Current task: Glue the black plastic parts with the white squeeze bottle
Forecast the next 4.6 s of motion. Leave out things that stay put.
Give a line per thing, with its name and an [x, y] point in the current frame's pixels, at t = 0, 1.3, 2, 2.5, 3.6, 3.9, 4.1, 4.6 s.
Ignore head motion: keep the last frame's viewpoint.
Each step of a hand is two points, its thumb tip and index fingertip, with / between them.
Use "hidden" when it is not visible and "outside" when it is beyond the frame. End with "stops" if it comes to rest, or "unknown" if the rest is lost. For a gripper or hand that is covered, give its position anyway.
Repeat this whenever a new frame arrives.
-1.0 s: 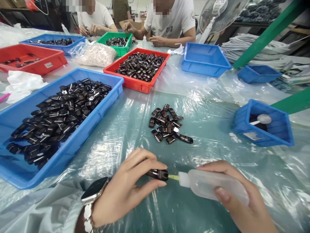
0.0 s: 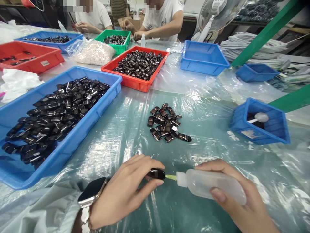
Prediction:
white squeeze bottle: [211, 185] [216, 180] [214, 147] [210, 142] [210, 142] [210, 142] [210, 142] [214, 143]
black plastic part: [156, 173] [160, 170] [141, 141] [143, 146] [155, 166] [156, 167] [93, 115] hidden
left hand: [161, 180]/[166, 170] [157, 174]/[166, 165] [141, 145]/[147, 138] [145, 151]/[150, 144] [150, 167]/[161, 159] [150, 169]/[163, 159] [92, 133]/[101, 108] [161, 144]/[163, 134]
right hand: [208, 180]/[198, 173] [214, 176]/[202, 170] [214, 150]/[204, 142] [204, 158]/[213, 152] [163, 164]/[165, 166] [162, 165]/[163, 170] [206, 168]/[213, 160] [200, 145]/[213, 135]

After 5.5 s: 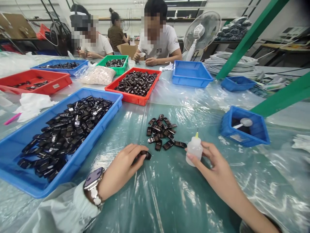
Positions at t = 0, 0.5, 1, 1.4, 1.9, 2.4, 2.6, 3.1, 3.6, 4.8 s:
white squeeze bottle: [194, 151] [193, 152] [193, 154] [194, 174] [192, 176] [198, 177] [197, 176] [198, 177] [200, 177] [200, 175]
black plastic part: [145, 155] [144, 156] [140, 149] [146, 152] [149, 159] [152, 165] [152, 167] [153, 168] [153, 167] [155, 166]
left hand: [145, 155]/[150, 151] [144, 158]/[147, 157] [142, 150]/[145, 147] [147, 153]/[151, 147] [151, 162]/[156, 154] [154, 170]/[160, 161] [155, 171]/[160, 163] [156, 172]/[161, 162] [155, 171]/[161, 161] [151, 169]/[158, 159]
right hand: [189, 153]/[193, 145] [188, 153]/[192, 145] [187, 157]/[187, 145] [187, 175]/[182, 162] [185, 178]/[179, 163] [195, 174]/[188, 166] [196, 173]/[189, 168] [196, 172]/[189, 169] [197, 174]/[191, 168] [199, 170]/[192, 166]

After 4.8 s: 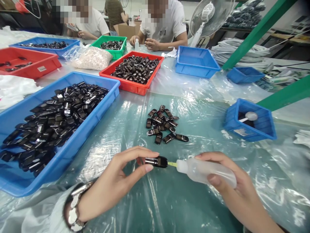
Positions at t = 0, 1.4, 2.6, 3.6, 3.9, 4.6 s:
white squeeze bottle: [207, 173] [207, 140] [207, 140] [207, 140] [207, 140] [209, 142]
black plastic part: [156, 162] [139, 143] [148, 154] [153, 170] [114, 122] hidden
left hand: [151, 165]/[160, 154] [139, 143]/[142, 138] [148, 156]/[153, 151] [151, 171]/[160, 164] [107, 141]/[117, 122] [156, 136]/[154, 133]
right hand: [206, 167]/[196, 161] [210, 152]/[226, 142] [166, 155]/[162, 156] [161, 170]/[155, 159] [181, 166]/[178, 160] [198, 142]/[203, 137]

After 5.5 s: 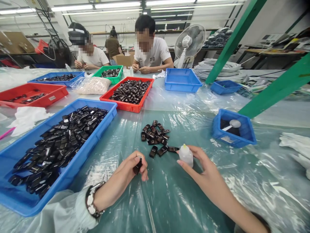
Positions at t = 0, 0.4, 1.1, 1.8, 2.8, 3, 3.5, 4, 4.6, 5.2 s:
white squeeze bottle: [186, 156] [184, 157] [183, 166] [182, 183] [182, 185] [183, 186] [182, 185] [184, 182] [186, 182] [192, 161]
black plastic part: [138, 166] [140, 167] [137, 166] [139, 171] [141, 182] [142, 184] [143, 179] [143, 174] [145, 178] [135, 163]
left hand: [141, 153]/[145, 167] [143, 159]/[145, 176] [145, 166]/[148, 172] [145, 178]/[149, 170] [150, 190]/[152, 180] [151, 191]/[153, 182] [147, 187]/[152, 180] [145, 180]/[149, 171] [146, 184]/[152, 179] [139, 167]/[142, 159]
right hand: [179, 158]/[181, 149] [178, 160]/[178, 149] [176, 169]/[172, 152] [175, 189]/[171, 171] [174, 191]/[174, 179] [175, 193]/[175, 180] [175, 193]/[175, 178] [175, 187]/[176, 175] [179, 187]/[176, 175] [187, 164]/[185, 153]

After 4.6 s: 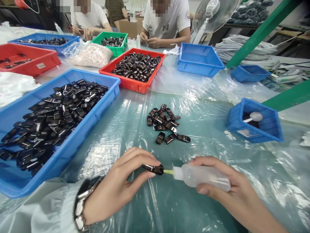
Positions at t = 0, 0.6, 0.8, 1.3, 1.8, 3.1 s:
white squeeze bottle: [202, 177] [210, 153] [211, 140] stops
black plastic part: [154, 168] [142, 150] [144, 153] [138, 144] [144, 151] [151, 162]
left hand: [152, 173]/[161, 168] [145, 154]/[149, 145] [146, 156]/[150, 148] [143, 148]/[144, 139] [147, 155]/[150, 148] [153, 165]/[158, 156]
right hand: [191, 179]/[188, 166] [203, 155]/[199, 143] [206, 145]/[213, 135] [193, 157]/[190, 153] [158, 154]/[153, 158] [161, 164]/[165, 168]

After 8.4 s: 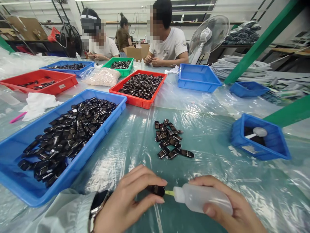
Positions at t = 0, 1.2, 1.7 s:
black plastic part: [156, 190] [157, 182] [159, 186]
left hand: [165, 195]/[168, 184] [156, 186]/[168, 173] [156, 189]/[167, 179]
right hand: [197, 198]/[188, 188] [200, 189]/[192, 180] [201, 197]/[192, 187]

